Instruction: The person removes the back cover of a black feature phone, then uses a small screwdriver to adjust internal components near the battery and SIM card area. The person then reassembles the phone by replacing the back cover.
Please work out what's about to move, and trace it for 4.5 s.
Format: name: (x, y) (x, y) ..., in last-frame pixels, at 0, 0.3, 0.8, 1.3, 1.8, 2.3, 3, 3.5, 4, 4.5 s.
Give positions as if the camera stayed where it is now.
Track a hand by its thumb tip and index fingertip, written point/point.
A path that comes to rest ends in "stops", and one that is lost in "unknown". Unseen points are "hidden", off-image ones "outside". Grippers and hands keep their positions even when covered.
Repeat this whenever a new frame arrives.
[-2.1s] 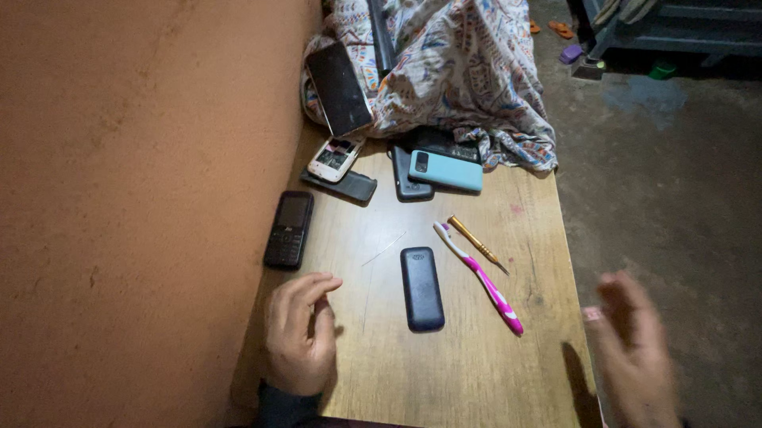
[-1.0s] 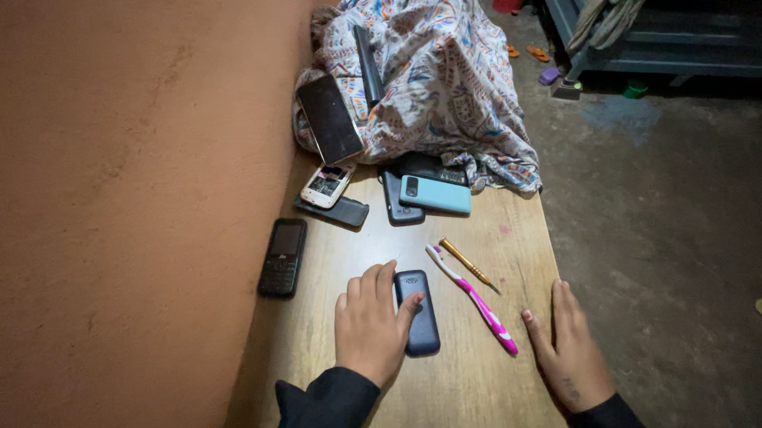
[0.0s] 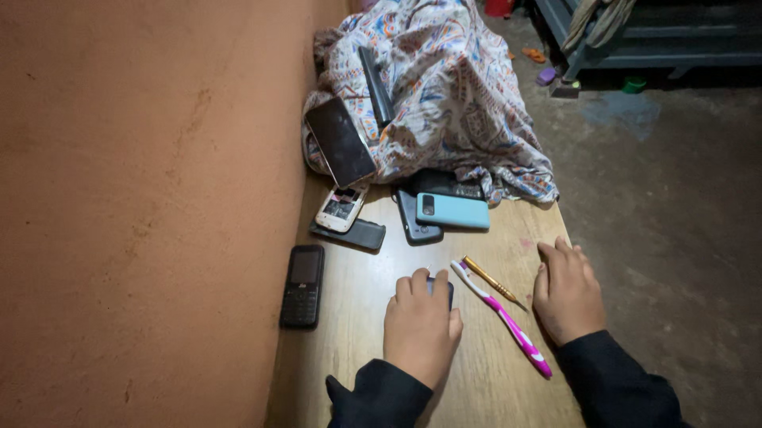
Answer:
black feature phone: (436, 300) (428, 326) (440, 310) (461, 322) (467, 316) (450, 338) (464, 324) (464, 320) (472, 324) (464, 331)
dark blue phone back cover: (436, 300) (428, 326) hidden hidden hidden hidden hidden hidden (472, 327) (464, 331)
left hand: (454, 314)/(441, 274) (440, 307)/(433, 278) (415, 296)/(423, 269) (445, 311)/(428, 278) (475, 334)/(440, 273) (421, 301)/(422, 289) (440, 309)/(428, 275) (448, 326)/(436, 289) (471, 340)/(430, 280) (434, 333)/(415, 275)
right hand: (542, 268)/(545, 247) (555, 260)/(554, 239) (462, 377)/(466, 310) (470, 364)/(459, 314) (475, 354)/(464, 316) (469, 367)/(455, 338) (499, 334)/(465, 322) (483, 347)/(468, 329) (503, 349)/(500, 313) (495, 360)/(494, 317)

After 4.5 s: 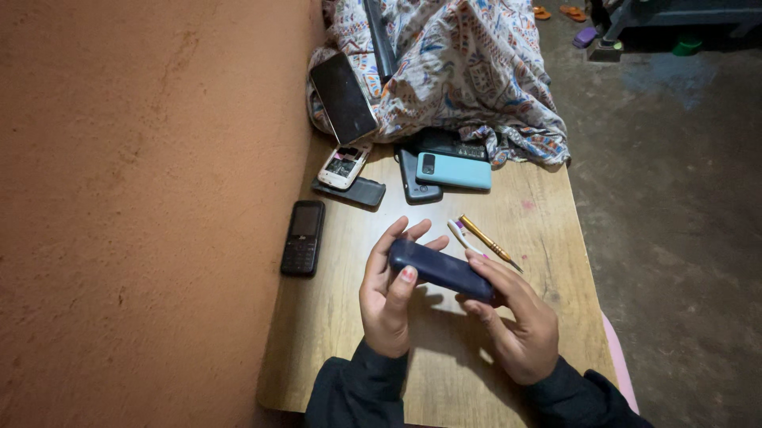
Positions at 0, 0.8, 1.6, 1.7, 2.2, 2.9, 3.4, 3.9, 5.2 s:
black feature phone: (443, 270) (444, 269) (439, 273) (439, 273) (449, 277) (460, 279) stops
left hand: (410, 266)/(403, 217) (418, 273)/(408, 221) (419, 267)/(407, 220) (413, 263)/(411, 223) (400, 266)/(409, 221) (426, 282)/(431, 227) (417, 280)/(423, 223) (420, 280)/(426, 226) (421, 281)/(437, 242)
right hand: (472, 300)/(475, 260) (472, 301)/(473, 260) (469, 302)/(472, 262) (468, 302)/(471, 262) (472, 301)/(480, 263) (487, 298)/(484, 278) (494, 303)/(470, 266) (486, 301)/(469, 265) (483, 296)/(471, 265)

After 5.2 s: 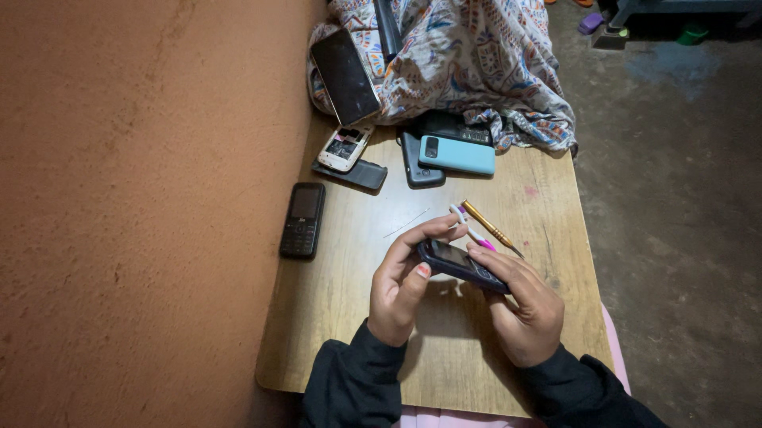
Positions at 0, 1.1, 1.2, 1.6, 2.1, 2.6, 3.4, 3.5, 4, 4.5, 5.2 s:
black feature phone: (463, 266) (470, 272) (484, 270) (490, 257) (459, 273) (459, 272) (458, 272) (460, 272) (458, 275) (454, 274) (447, 271)
dark blue phone back cover: hidden (470, 272) (484, 270) (490, 257) hidden hidden hidden hidden hidden hidden hidden
left hand: (425, 266)/(441, 226) (440, 247)/(452, 231) (443, 254)/(460, 245) (463, 267)/(462, 256) (440, 274)/(450, 220) (439, 270)/(450, 224) (438, 264)/(448, 229) (439, 263)/(449, 229) (436, 265)/(446, 227) (438, 268)/(447, 231) (418, 280)/(432, 218)
right hand: (486, 283)/(475, 251) (476, 290)/(477, 254) (480, 284)/(485, 249) (469, 282)/(485, 238) (462, 295)/(451, 249) (461, 290)/(449, 251) (456, 286)/(448, 249) (457, 285)/(450, 249) (454, 288)/(448, 251) (450, 290)/(447, 251) (446, 296)/(450, 247)

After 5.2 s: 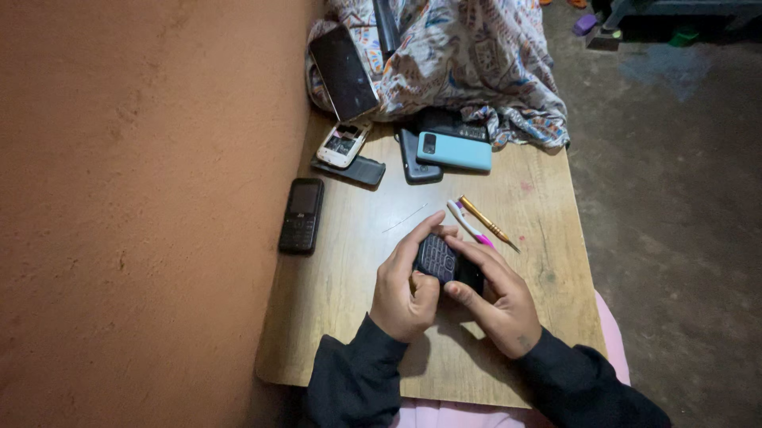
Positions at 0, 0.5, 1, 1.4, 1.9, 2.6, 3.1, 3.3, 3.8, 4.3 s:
black feature phone: (450, 264) (457, 247) (459, 245) (475, 254) (478, 259) (470, 265) (467, 266) (467, 266) (468, 266) (460, 267)
dark blue phone back cover: hidden hidden (452, 245) (444, 249) (386, 215) (386, 189) (383, 191) (384, 192) (374, 202) (374, 202)
left hand: (422, 273)/(436, 211) (463, 269)/(447, 200) (477, 291)/(443, 197) (449, 269)/(427, 201) (390, 220)/(376, 183) (376, 202)/(382, 168) (399, 203)/(371, 161) (402, 199)/(381, 164) (443, 242)/(448, 214) (461, 275)/(458, 227)
right hand: (449, 289)/(453, 241) (464, 273)/(465, 230) (467, 265)/(465, 225) (491, 249)/(468, 228) (501, 238)/(469, 226) (496, 242)/(465, 230) (493, 242)/(460, 230) (495, 242)/(460, 231) (493, 243)/(463, 235) (480, 251)/(454, 241)

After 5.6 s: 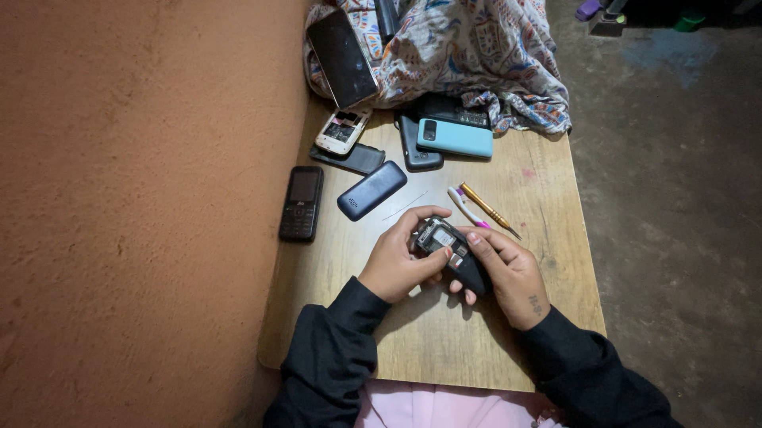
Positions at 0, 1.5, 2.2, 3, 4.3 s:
black feature phone: (454, 254) (439, 235) (442, 227) (438, 237) (446, 253)
left hand: (450, 252)/(447, 215) (416, 222)/(405, 184) (408, 217)/(407, 184) (416, 232)/(408, 204) (419, 241)/(408, 224)
right hand: (477, 236)/(453, 231) (465, 255)/(459, 225) (471, 264)/(479, 218) (468, 267)/(475, 218) (479, 265)/(476, 230)

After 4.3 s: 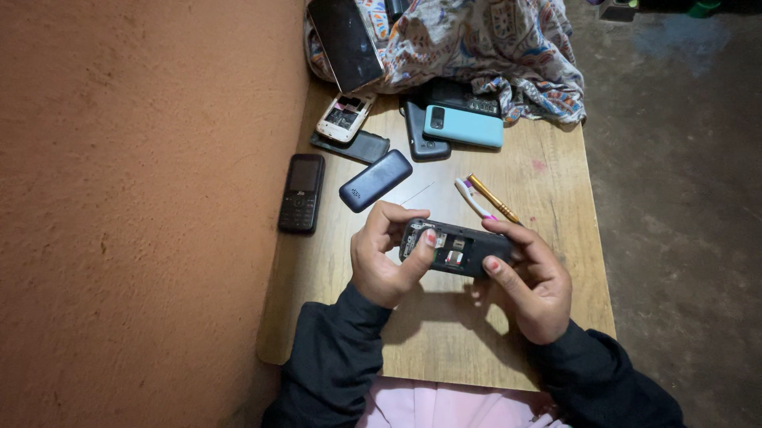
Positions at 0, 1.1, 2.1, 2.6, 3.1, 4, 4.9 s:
black feature phone: (457, 248) (432, 261) (438, 249) (423, 265) (423, 265) (426, 265) (438, 249)
small gold screwdriver: (497, 202) (506, 203) (506, 212) (504, 214) (497, 220) (490, 227) (466, 228)
left hand: (431, 235)/(419, 217) (449, 233)/(445, 210) (445, 234)/(447, 222) (468, 313)/(448, 253) (384, 330)/(364, 266) (443, 221)/(458, 206) (438, 218)/(457, 197)
right hand: (492, 262)/(490, 224) (525, 206)/(529, 194) (509, 216)/(510, 204) (505, 218)/(506, 205) (495, 222)/(498, 209) (486, 228)/(486, 212) (481, 236)/(459, 217)

